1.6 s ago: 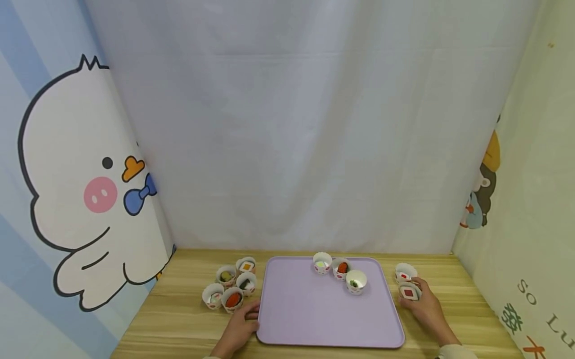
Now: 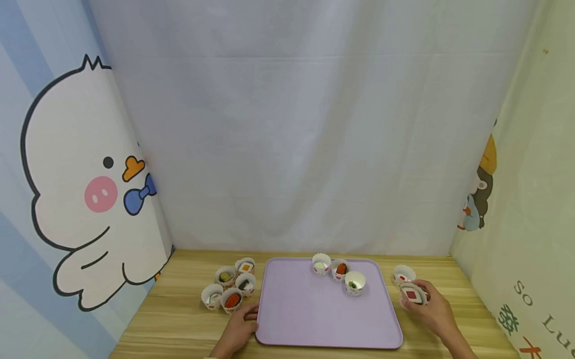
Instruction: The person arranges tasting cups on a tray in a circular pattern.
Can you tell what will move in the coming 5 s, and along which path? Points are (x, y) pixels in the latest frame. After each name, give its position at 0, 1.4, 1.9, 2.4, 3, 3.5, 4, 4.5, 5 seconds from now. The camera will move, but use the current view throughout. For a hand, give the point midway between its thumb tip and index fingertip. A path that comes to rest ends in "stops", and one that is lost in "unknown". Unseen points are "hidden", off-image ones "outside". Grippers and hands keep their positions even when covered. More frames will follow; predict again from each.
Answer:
paper cup with square red-centered sushi roll: (413, 295) (373, 308) (368, 309) (363, 304) (359, 300) stops
right hand: (396, 285) (359, 298) (355, 299) (350, 294) (348, 292) (349, 291) (357, 286) (376, 268) (396, 260)

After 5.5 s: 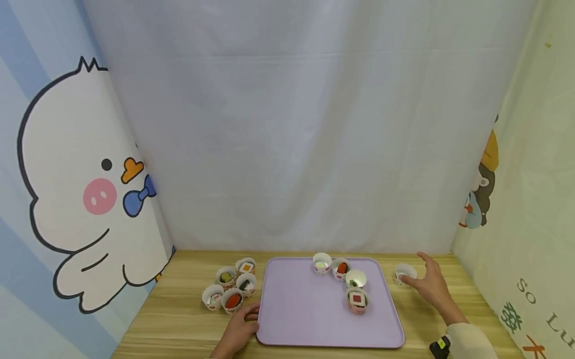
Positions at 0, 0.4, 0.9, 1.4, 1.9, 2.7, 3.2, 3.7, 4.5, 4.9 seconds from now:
paper cup with white sushi with small red dot: (405, 274) (405, 274) (405, 274) (405, 275) (407, 276) (413, 274) (407, 276) (398, 287) (374, 310) (368, 316)
right hand: (399, 260) (397, 262) (395, 263) (393, 268) (394, 269) (398, 266) (392, 268) (385, 278) (361, 302) (356, 309)

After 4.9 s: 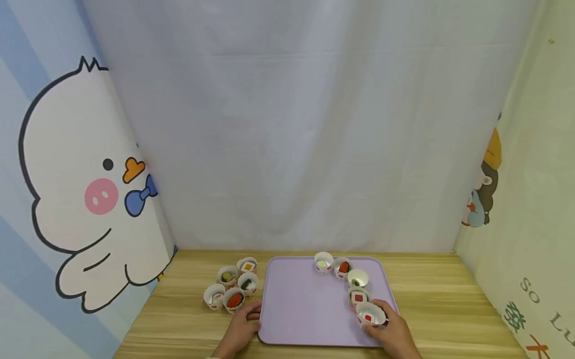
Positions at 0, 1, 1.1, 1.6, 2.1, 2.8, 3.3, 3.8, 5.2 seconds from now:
paper cup with white sushi with small red dot: (370, 315) (357, 320) (356, 319) (350, 316) stops
right hand: (358, 308) (353, 315) (353, 315) (351, 313) (354, 309) (377, 292) (390, 295) (392, 298) (389, 305)

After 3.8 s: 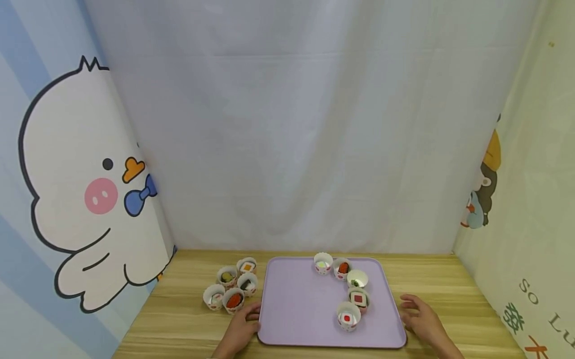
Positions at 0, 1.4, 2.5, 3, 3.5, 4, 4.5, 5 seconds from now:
left hand: (259, 306) (259, 307) (223, 283) (227, 287) (228, 289) (213, 286) (212, 289) (218, 289)

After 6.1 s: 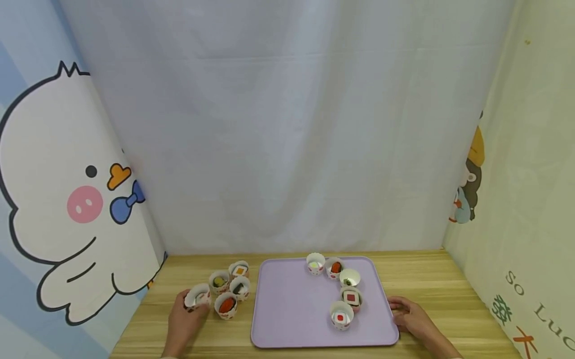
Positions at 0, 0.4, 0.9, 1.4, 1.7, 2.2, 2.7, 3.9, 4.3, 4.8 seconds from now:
paper cup with pale pink and white sushi: (198, 297) (205, 287) (231, 281) (265, 287) (282, 292) (303, 301) (310, 313) (318, 315) stops
left hand: (202, 289) (210, 279) (235, 274) (267, 280) (284, 285) (301, 296) (308, 308) (313, 306) (304, 304) (286, 300)

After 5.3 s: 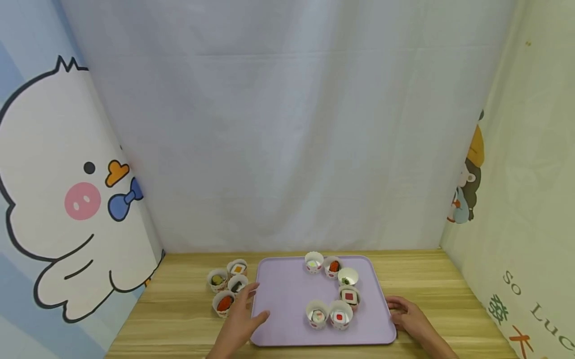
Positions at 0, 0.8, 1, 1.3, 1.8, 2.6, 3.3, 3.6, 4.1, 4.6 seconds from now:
left hand: (262, 290) (237, 282) (235, 281) (233, 281) (229, 280) (228, 286) (228, 292) (227, 294) stops

